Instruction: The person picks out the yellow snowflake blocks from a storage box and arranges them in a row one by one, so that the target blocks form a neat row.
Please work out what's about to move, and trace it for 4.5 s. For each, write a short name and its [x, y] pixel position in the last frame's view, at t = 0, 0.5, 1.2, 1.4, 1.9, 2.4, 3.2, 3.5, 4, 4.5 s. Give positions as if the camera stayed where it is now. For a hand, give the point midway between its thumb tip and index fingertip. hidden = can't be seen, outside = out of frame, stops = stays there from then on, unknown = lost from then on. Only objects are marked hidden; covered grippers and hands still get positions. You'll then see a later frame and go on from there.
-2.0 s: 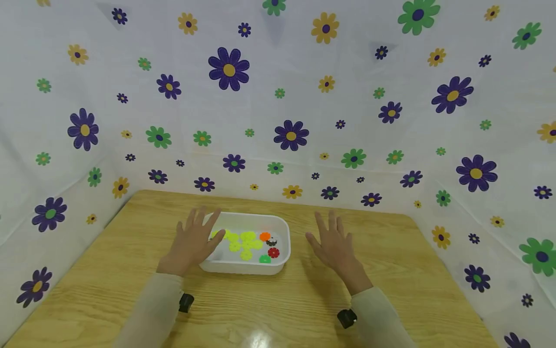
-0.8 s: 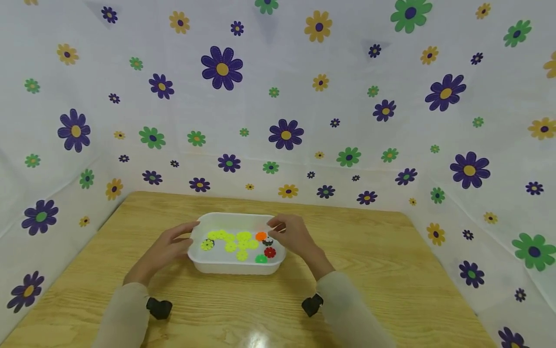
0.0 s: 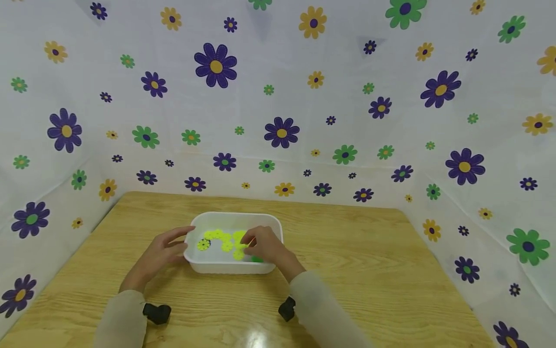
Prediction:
yellow snowflake block: [238, 255] [238, 255] [237, 255] [236, 255] [238, 256] [245, 251] [274, 232] [285, 231] [297, 237] [299, 245]
right hand: [246, 246] [242, 249] [241, 253] [240, 254] [242, 251] [248, 245] [276, 226] [286, 226] [299, 231] [301, 239]

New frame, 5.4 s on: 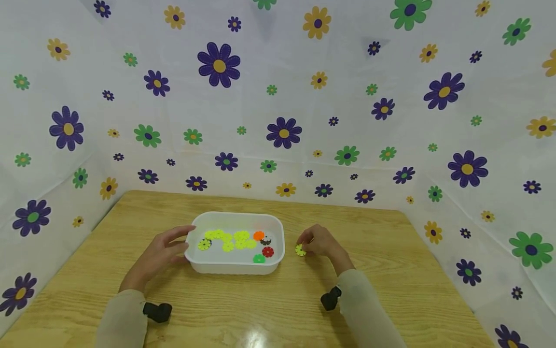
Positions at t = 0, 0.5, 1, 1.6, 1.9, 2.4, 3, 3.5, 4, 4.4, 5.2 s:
yellow snowflake block: [241, 245] [241, 245] [241, 245] [241, 245] [241, 245] [241, 245] [241, 245] [240, 246] [246, 244] [253, 239] [278, 235]
right hand: [302, 244] [302, 245] [301, 240] [275, 222] [263, 226] [248, 235] [243, 241] [243, 243] [247, 238] [256, 235] [279, 230]

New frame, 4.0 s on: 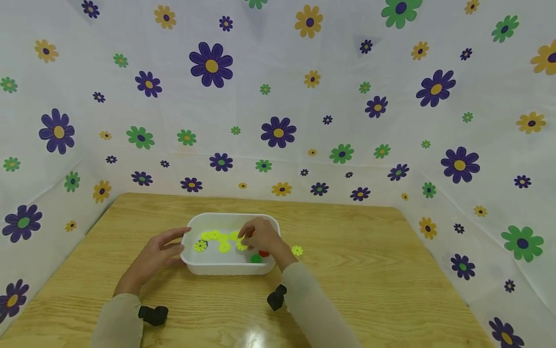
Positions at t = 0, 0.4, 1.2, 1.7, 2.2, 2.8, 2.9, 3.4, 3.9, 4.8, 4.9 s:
yellow snowflake block: [242, 245] [249, 239] [274, 235] [289, 236] [301, 243] [310, 249] stops
right hand: [243, 239] [252, 235] [275, 229] [290, 231] [302, 237] [311, 243] [311, 244] [309, 245] [309, 244] [288, 221] [283, 221]

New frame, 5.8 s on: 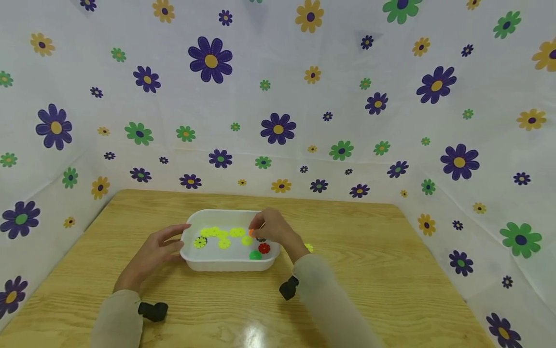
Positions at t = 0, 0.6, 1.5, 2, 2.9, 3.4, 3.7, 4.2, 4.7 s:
yellow snowflake block: [247, 241] [247, 241] [245, 243] [246, 244] [257, 236] [268, 233] [277, 232] [293, 231] [309, 235]
right hand: [254, 230] [249, 234] [248, 241] [247, 239] [258, 231] [269, 229] [277, 227] [294, 226] [310, 229]

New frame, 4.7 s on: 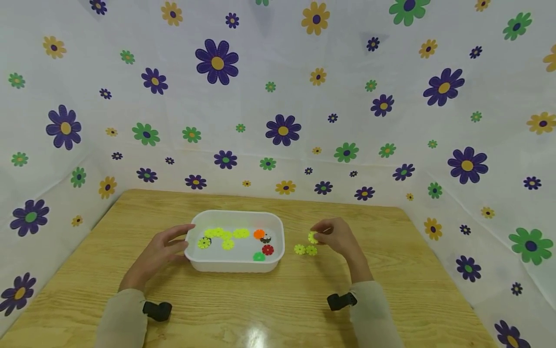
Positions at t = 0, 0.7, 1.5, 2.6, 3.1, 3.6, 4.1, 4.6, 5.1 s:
yellow snowflake block: [313, 237] [322, 242] [322, 250] stops
right hand: [314, 231] [323, 237] [324, 244] [323, 245] [318, 237] [288, 224] [259, 230] [244, 237] [235, 240]

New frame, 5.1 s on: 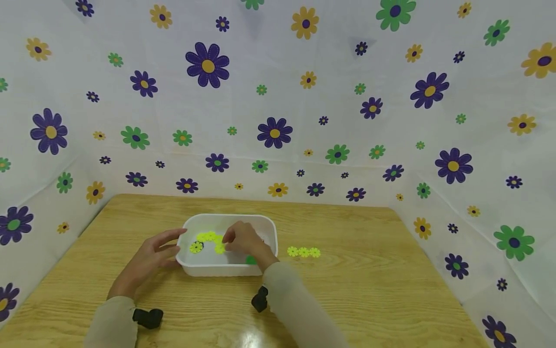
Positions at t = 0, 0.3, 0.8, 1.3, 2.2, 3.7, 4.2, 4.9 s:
yellow snowflake block: [220, 248] [220, 248] [219, 249] [218, 251] [234, 242] [287, 234] [305, 238] [321, 246]
right hand: [228, 243] [224, 245] [224, 246] [224, 245] [238, 236] [290, 228] [308, 232] [324, 240]

